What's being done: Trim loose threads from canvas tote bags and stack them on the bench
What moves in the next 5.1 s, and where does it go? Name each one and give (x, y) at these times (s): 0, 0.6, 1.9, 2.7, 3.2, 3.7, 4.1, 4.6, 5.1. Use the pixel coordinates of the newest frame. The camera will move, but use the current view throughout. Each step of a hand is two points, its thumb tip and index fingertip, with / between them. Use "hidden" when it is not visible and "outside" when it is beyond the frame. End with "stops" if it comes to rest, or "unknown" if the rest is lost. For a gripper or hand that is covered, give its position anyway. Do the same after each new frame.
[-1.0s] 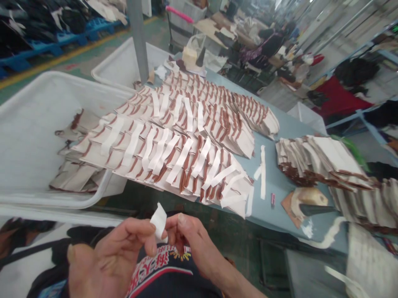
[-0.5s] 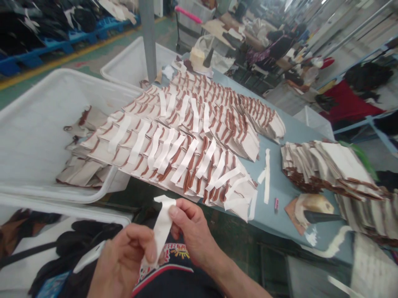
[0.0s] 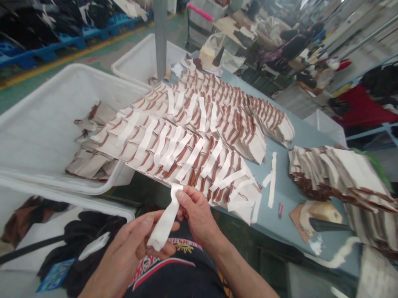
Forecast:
white webbing strap: (165, 219) (164, 198) (151, 200) (135, 211) (130, 211) (123, 210) (116, 204) (121, 205) (130, 208)
white webbing strap: hidden hidden hidden hidden hidden hidden (141, 221) (146, 234) (174, 222)
left hand: (155, 212)/(169, 216) (169, 213)/(163, 239) (149, 201)/(160, 201) (132, 200)/(137, 212) unknown
right hand: (175, 189)/(175, 202) (165, 176)/(165, 189) (141, 193)/(137, 196) (134, 215)/(142, 216) unknown

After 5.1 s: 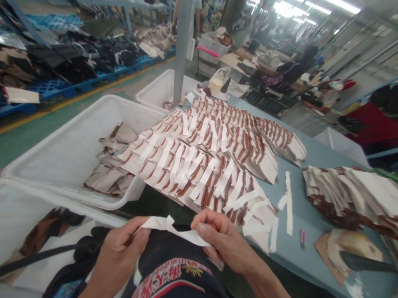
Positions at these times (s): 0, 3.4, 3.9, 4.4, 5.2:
white webbing strap: (159, 223) hidden hidden (172, 231) (203, 207)
white webbing strap: (200, 241) (230, 206) (215, 189) (210, 200) (213, 205)
right hand: (195, 222)/(190, 233) (234, 209)/(222, 204) (221, 194)/(211, 193) (218, 211)/(210, 206) (222, 216)/(216, 211)

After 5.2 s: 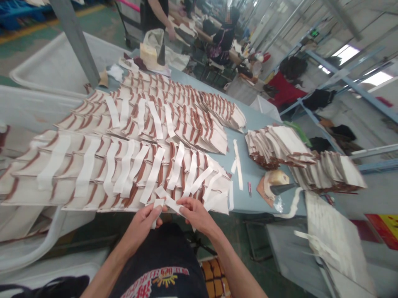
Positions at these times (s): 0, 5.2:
right hand: (182, 209)/(175, 206) outside

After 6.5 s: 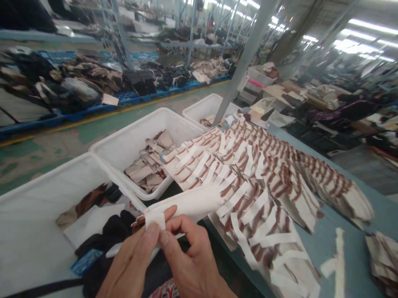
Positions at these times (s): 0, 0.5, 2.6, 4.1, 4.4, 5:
white webbing strap: (155, 225) (172, 239) (180, 230) (163, 242) (163, 238) (158, 237)
cream canvas bag with brown lining: (182, 207) (182, 214) (162, 239) (154, 246) (154, 243) (162, 243)
left hand: (152, 219)/(164, 214) (164, 224)/(164, 234) (148, 248)/(146, 230) (154, 248)/(157, 262) (155, 245)/(160, 252) (154, 236)/(156, 249)
right hand: (155, 232)/(158, 244) (167, 227)/(177, 240) (186, 232)/(183, 238) (175, 243)/(172, 249) (174, 236)/(171, 242) (168, 242)/(167, 247)

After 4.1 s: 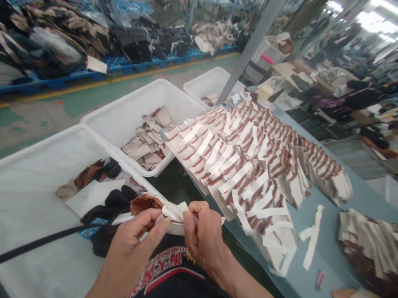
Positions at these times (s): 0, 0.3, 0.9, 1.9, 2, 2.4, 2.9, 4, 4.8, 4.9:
white webbing strap: (175, 212) (174, 208) (170, 207) (182, 211) (183, 211) (174, 233) (180, 240) (166, 245) (171, 235) (172, 234)
cream canvas bag with brown lining: (167, 215) (166, 213) (174, 212) (172, 219) (173, 218) (169, 210) (166, 239) (148, 236) (156, 232) (157, 232)
left hand: (167, 217)/(169, 229) (167, 214)/(170, 220) (165, 206)/(167, 218) (170, 204)/(169, 228) (169, 205)/(168, 228) (165, 216)/(162, 242) (170, 224)/(164, 250) (162, 232)/(153, 260) (166, 225)/(155, 250) (169, 224)/(159, 248)
right hand: (189, 212)/(185, 218) (187, 206)/(184, 212) (183, 211)/(180, 216) (194, 209)/(191, 217) (201, 213)/(197, 220) (179, 237)/(181, 248) (186, 233)/(192, 247) (168, 245)/(177, 247) (170, 239)/(180, 239) (169, 236)/(180, 236)

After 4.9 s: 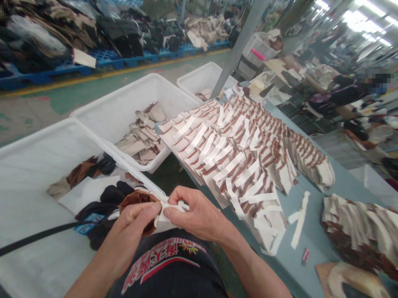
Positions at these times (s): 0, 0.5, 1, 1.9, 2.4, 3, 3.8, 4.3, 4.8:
white webbing strap: (168, 211) (171, 206) (170, 203) (171, 238) (171, 253) (161, 257) (166, 252) (186, 274) (136, 249)
cream canvas bag with brown lining: (153, 209) (154, 203) (146, 202) (162, 215) (167, 219) (162, 224) (153, 228) (159, 233) (160, 216)
left hand: (164, 201)/(156, 226) (165, 210)/(169, 215) (161, 210)/(168, 221) (150, 217)/(157, 227) (153, 227)/(171, 234) (144, 228)/(161, 230) (148, 234)/(137, 250) (161, 258)/(145, 288) (138, 223)/(110, 239)
right hand: (165, 213)/(176, 212) (165, 209)/(175, 207) (165, 199)/(167, 199) (145, 226)/(175, 205) (146, 234)/(182, 220) (145, 247)/(185, 227) (163, 219)/(173, 224) (163, 271)/(179, 235) (176, 232)/(190, 206)

